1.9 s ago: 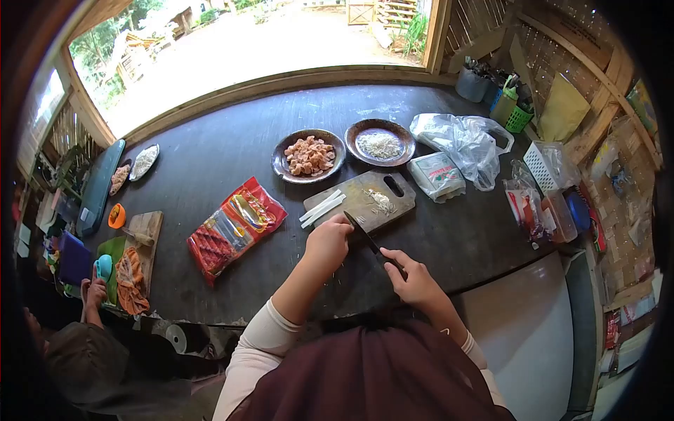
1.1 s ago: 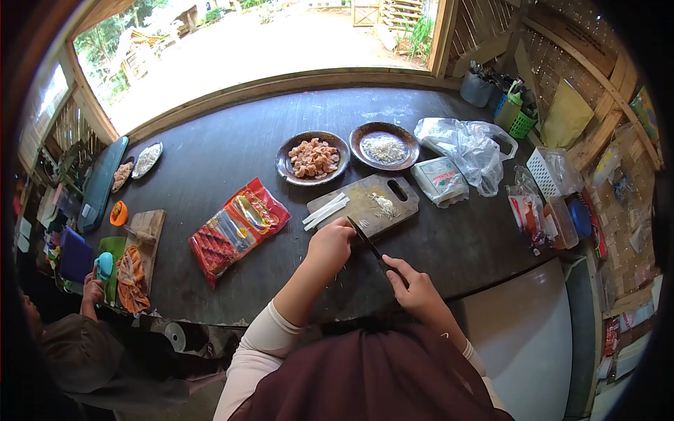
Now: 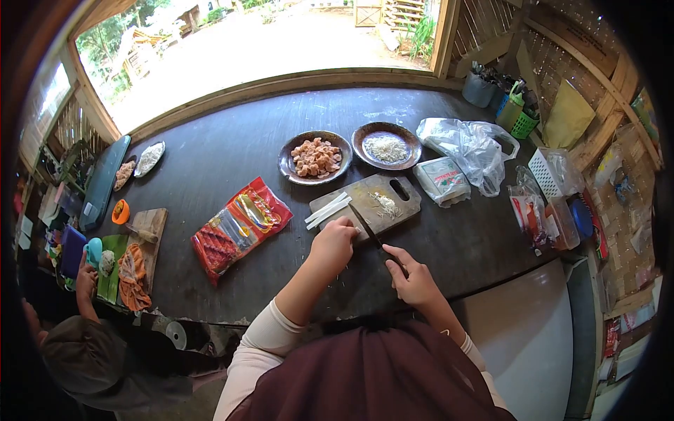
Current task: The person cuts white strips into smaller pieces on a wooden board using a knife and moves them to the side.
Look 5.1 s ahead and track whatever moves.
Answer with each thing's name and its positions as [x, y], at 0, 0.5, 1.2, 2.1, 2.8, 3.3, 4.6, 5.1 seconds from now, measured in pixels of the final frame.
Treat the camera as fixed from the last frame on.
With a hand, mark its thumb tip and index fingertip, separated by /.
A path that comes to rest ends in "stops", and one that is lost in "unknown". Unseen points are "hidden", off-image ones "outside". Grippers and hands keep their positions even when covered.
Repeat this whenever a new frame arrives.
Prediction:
black-handled kitchen knife: [375, 239] [380, 243] [376, 250] [373, 243] [373, 247] [373, 244] [384, 233] [385, 222]
left hand: [350, 238]/[357, 233] [349, 238]/[357, 234] [349, 238]/[356, 234] [347, 240]/[356, 235] [346, 242]/[356, 236] [347, 241]/[355, 238] [349, 235]/[354, 228] [357, 231]/[363, 220]
right hand: [387, 265]/[385, 249] [393, 266]/[392, 249] [391, 274]/[388, 257] [388, 265]/[385, 248] [389, 273]/[387, 254] [388, 269]/[387, 250] [402, 259]/[398, 238] [408, 245]/[397, 227]

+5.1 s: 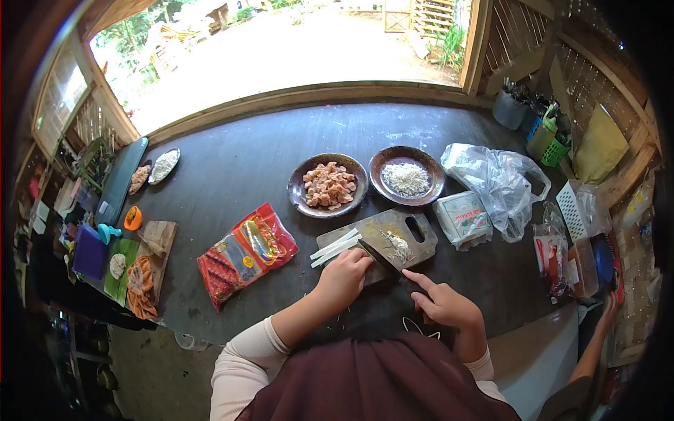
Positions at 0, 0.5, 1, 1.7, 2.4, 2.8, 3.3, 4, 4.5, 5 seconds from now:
black-handled kitchen knife: [394, 268] [390, 269] [390, 272] [388, 277] [385, 272] [387, 276] [389, 279] [391, 283] [394, 291] [390, 278]
right hand: [415, 297]/[406, 274] [407, 301]/[401, 277] [404, 305]/[402, 280] [399, 310]/[397, 285] [396, 305]/[394, 281] [398, 307]/[397, 282] [398, 311]/[398, 287] [401, 314]/[400, 291] [403, 320]/[402, 295] [400, 313]/[403, 286]

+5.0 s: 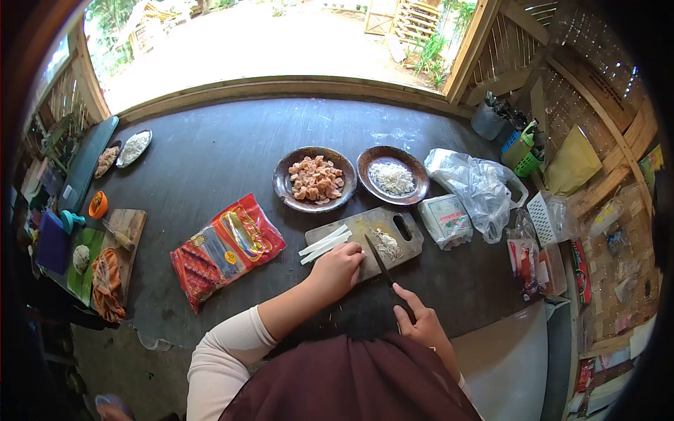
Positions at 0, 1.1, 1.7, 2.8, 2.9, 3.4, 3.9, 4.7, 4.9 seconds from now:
left hand: [356, 269]/[364, 257] [353, 268]/[361, 259] [355, 276]/[367, 268] [358, 285]/[366, 278] stops
right hand: [397, 308]/[398, 282] [399, 313]/[397, 291] [396, 303]/[399, 279] [388, 301]/[388, 283] stops

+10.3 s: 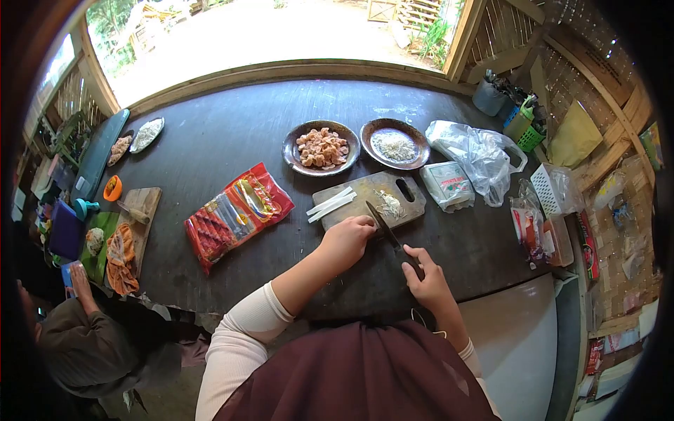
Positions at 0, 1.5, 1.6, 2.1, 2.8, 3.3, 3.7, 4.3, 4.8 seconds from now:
black-handled kitchen knife: [393, 238] [389, 222] [393, 217] [389, 237] [387, 236] [387, 234] [387, 239] [385, 234] [385, 231]
right hand: [406, 265]/[407, 249] [408, 243]/[402, 229] [408, 239]/[404, 225] [400, 265]/[401, 245] [400, 264]/[400, 244] [399, 260]/[399, 240] [397, 265]/[400, 244] [395, 258]/[397, 238] [396, 256]/[398, 235]

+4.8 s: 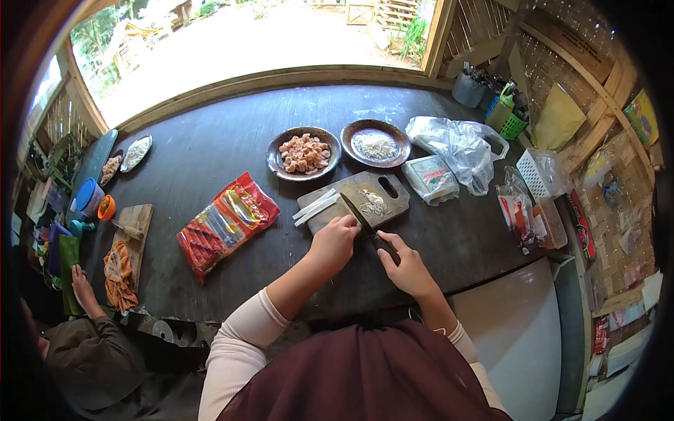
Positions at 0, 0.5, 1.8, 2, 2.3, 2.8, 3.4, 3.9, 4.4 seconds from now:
right hand: [382, 251]/[383, 231] [383, 257]/[384, 236] [381, 236]/[381, 216] [384, 241]/[384, 220] [383, 262]/[383, 241] [386, 266]/[385, 244] [386, 262]/[386, 241] [384, 260]/[384, 238] [382, 257]/[381, 236]

